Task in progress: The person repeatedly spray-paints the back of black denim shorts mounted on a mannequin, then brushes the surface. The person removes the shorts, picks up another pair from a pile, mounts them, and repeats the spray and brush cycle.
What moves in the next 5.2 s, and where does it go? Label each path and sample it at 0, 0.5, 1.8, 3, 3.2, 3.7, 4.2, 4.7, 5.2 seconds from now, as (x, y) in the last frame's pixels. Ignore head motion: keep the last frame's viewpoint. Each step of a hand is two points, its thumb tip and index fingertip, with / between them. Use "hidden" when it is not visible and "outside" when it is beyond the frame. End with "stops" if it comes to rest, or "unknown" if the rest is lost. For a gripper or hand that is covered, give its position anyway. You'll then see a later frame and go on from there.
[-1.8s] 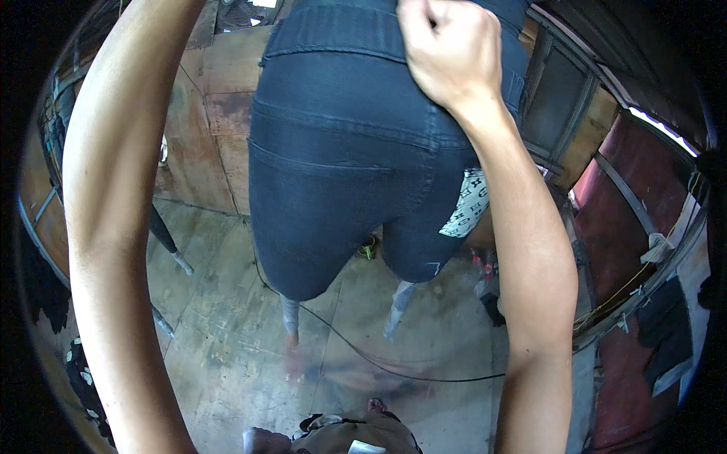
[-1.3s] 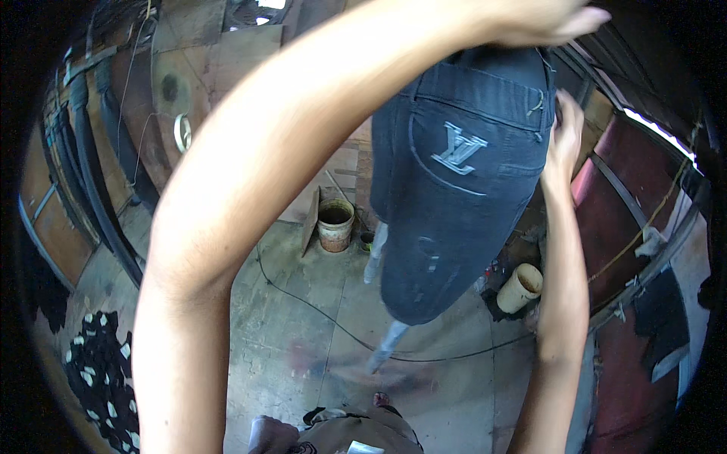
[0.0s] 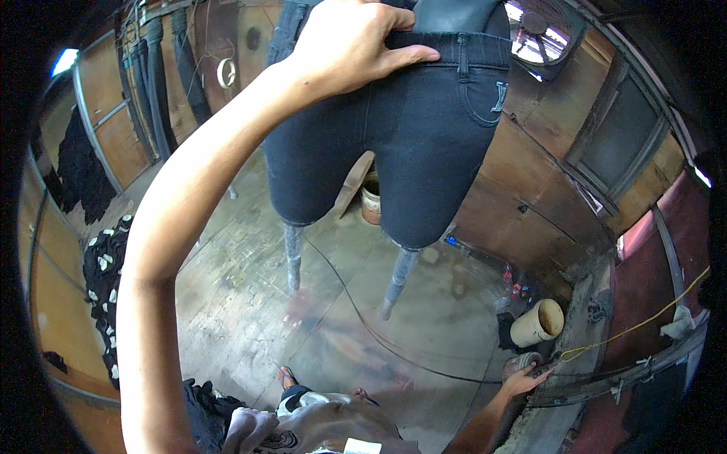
black denim shorts with white patterned pocket: (381, 125) (379, 120) (361, 127) (363, 133) (361, 133) (335, 123) (369, 112) (365, 141) (385, 129)
metal spray gun with canister: (521, 367) (485, 383) (379, 355) (326, 326) (326, 328) (311, 305) (358, 369) (386, 375) (432, 367)
inflatable mannequin legs: (293, 238) (289, 240) (253, 228) (264, 254) (260, 252) (246, 246) (265, 207) (290, 312) (281, 281)
left hand: (427, 57)/(386, 42) (441, 60)/(417, 37) (416, 56)/(397, 24) outside (388, 1)/outside (400, 3)/outside outside outside outside
right hand: (538, 362)/(554, 366) (516, 381)/(511, 373) (394, 336)/(416, 316) (322, 359)/(376, 306) (320, 314)/(350, 291) (302, 317)/(331, 293) (360, 360)/(366, 355) (399, 361)/(410, 352) (438, 365)/(468, 331)

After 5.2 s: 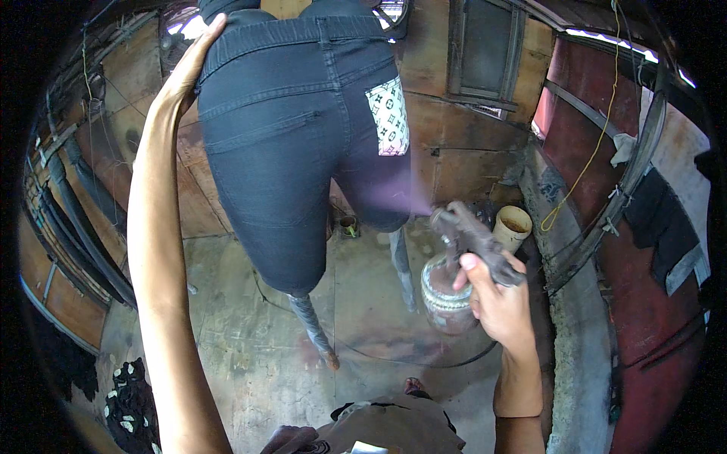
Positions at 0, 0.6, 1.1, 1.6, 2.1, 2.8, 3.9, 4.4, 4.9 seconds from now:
black denim shorts with white patterned pocket: (312, 142) (303, 130) (300, 142) (299, 142) (302, 145) (307, 132) hidden hidden (319, 126)
metal spray gun with canister: (460, 267) (441, 270) (417, 231) (407, 271) (381, 285) (399, 243) (533, 276) (521, 269) (515, 267)
inflatable mannequin legs: (302, 306) (282, 269) (292, 283) (281, 286) (280, 295) (278, 270) hidden hidden (320, 190)
left hand: (221, 20)/(230, 30) (221, 23)/(237, 35) (229, 30)/(239, 39) (228, 32)/(236, 32) (244, 23)/(241, 39) (226, 30)/(240, 37) unknown
right hand: (463, 257)/(463, 231) (434, 246)/(432, 244) (409, 229)/(417, 200) (405, 280)/(406, 240) (375, 306)/(375, 257) (415, 233)/(401, 221) (546, 246)/(543, 249) (534, 241)/(534, 245) (514, 218)/(548, 196)

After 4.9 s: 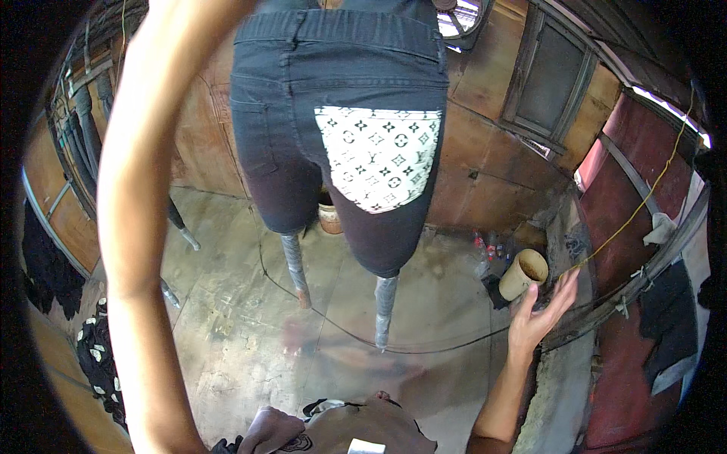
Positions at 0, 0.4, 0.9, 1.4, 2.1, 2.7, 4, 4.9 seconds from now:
black denim shorts with white patterned pocket: (335, 136) (285, 131) (285, 131) (339, 114) (356, 128) (343, 122) (315, 120) (364, 319)
paintbrush with orange-tipped handle: hidden hidden (364, 256) (332, 236) hidden hidden hidden hidden
inflatable mannequin legs: (291, 246) (250, 359) (250, 359) (259, 247) (284, 261) (282, 288) (285, 258) (412, 140)
left hand: outside (362, 245)/(313, 269) (197, 119)/(188, 100) (276, 186)/(240, 151) (303, 227)/(266, 179) (301, 240)/(258, 202) (262, 199)/(254, 196) (329, 350)/(330, 352)
right hand: (532, 287)/(575, 275) (442, 246)/(436, 200) (387, 259)/(378, 236) (363, 241)/(347, 224) unknown

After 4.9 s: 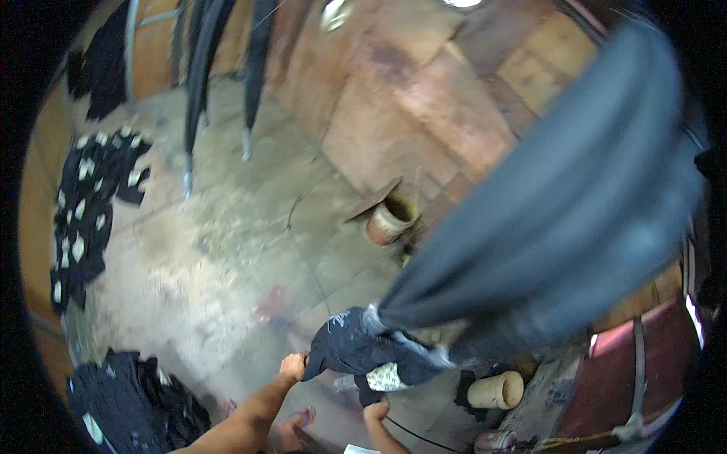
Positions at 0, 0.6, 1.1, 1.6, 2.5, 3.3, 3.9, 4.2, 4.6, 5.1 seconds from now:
black denim shorts with white patterned pocket: (363, 352) (262, 411) (280, 393) (276, 432) hidden hidden hidden hidden hidden hidden
black denim shorts with white patterned pocket: (125, 409) (125, 409) (125, 409) (125, 409) (118, 423) (103, 416) (212, 413) (248, 453) (341, 431) (308, 405)
inflatable mannequin legs: (534, 233) (404, 399) (415, 358) (463, 262) stops
left hand: (310, 358)/(308, 358) (206, 398)/(206, 399) (233, 407)/(230, 403) (243, 427)/(253, 435) (119, 422)/(108, 429) (103, 404)/(92, 392) (181, 424)/(176, 406) (216, 432)/(218, 421) (354, 431)/(348, 423) (374, 396)/(363, 385)
right hand: (372, 387)/(376, 387) (254, 423)/(260, 427) (266, 428)/(268, 427) (326, 430)/(329, 431) (273, 416)/(280, 409) (186, 414)/(190, 409) (199, 438)/(190, 417) outside (398, 421)/(392, 418) (335, 416)/(328, 411)

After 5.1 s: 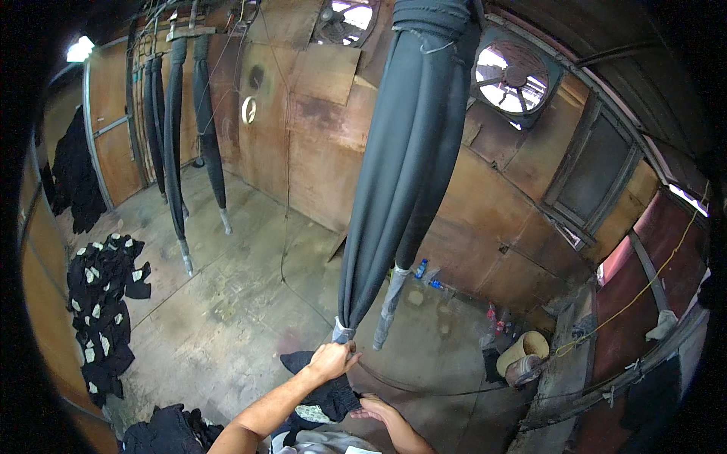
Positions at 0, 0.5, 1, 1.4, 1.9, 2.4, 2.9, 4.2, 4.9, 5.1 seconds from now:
black denim shorts with white patterned pocket: (327, 397) (329, 351) (317, 335) (324, 340) (352, 373) (319, 374) (324, 423) (353, 364) (326, 352) (341, 358)
inflatable mannequin legs: (398, 170) (398, 170) (398, 170) (398, 170) (398, 170) (398, 170) (398, 170) (398, 170) (391, 326) (423, 329)
left hand: (359, 355)/(351, 351) (341, 314)/(337, 299) (313, 290)/(316, 283) (317, 291)/(315, 283) (331, 371)/(329, 366) (274, 366)/(274, 364) (326, 391)/(318, 395) (343, 340)/(340, 346) (316, 322)/(311, 333) (318, 329)/(313, 341)
right hand: (354, 402)/(348, 401) (350, 363)/(356, 360) (353, 335)/(359, 335) (361, 333)/(368, 336) (375, 335)/(380, 332) (318, 390)/(319, 384) (352, 424)/(351, 425) (375, 347)/(374, 347) (364, 350)/(367, 352) (389, 358)/(393, 359)

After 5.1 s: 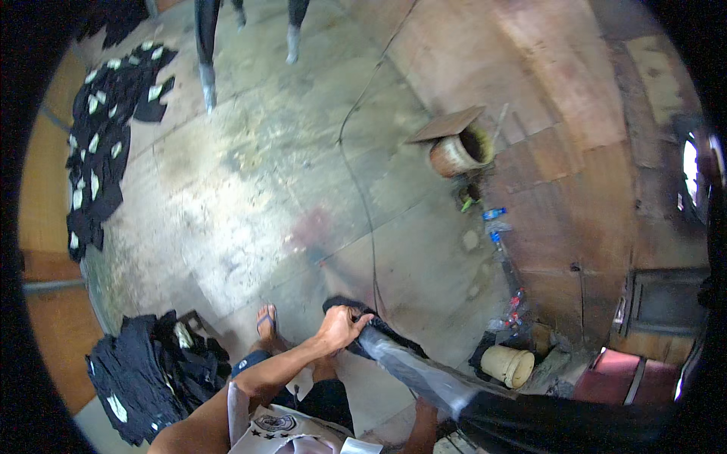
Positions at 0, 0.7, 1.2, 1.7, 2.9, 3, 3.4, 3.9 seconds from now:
black denim shorts with white patterned pocket: (375, 329) (497, 376) hidden hidden (666, 290) (668, 289) (666, 284) (664, 259)
inflatable mannequin legs: (500, 414) (701, 317) (500, 355) stops
left hand: (373, 314)/(357, 322) (538, 278)/(500, 284) unknown
right hand: (429, 364)/(431, 364) (555, 390)/(560, 385) unknown

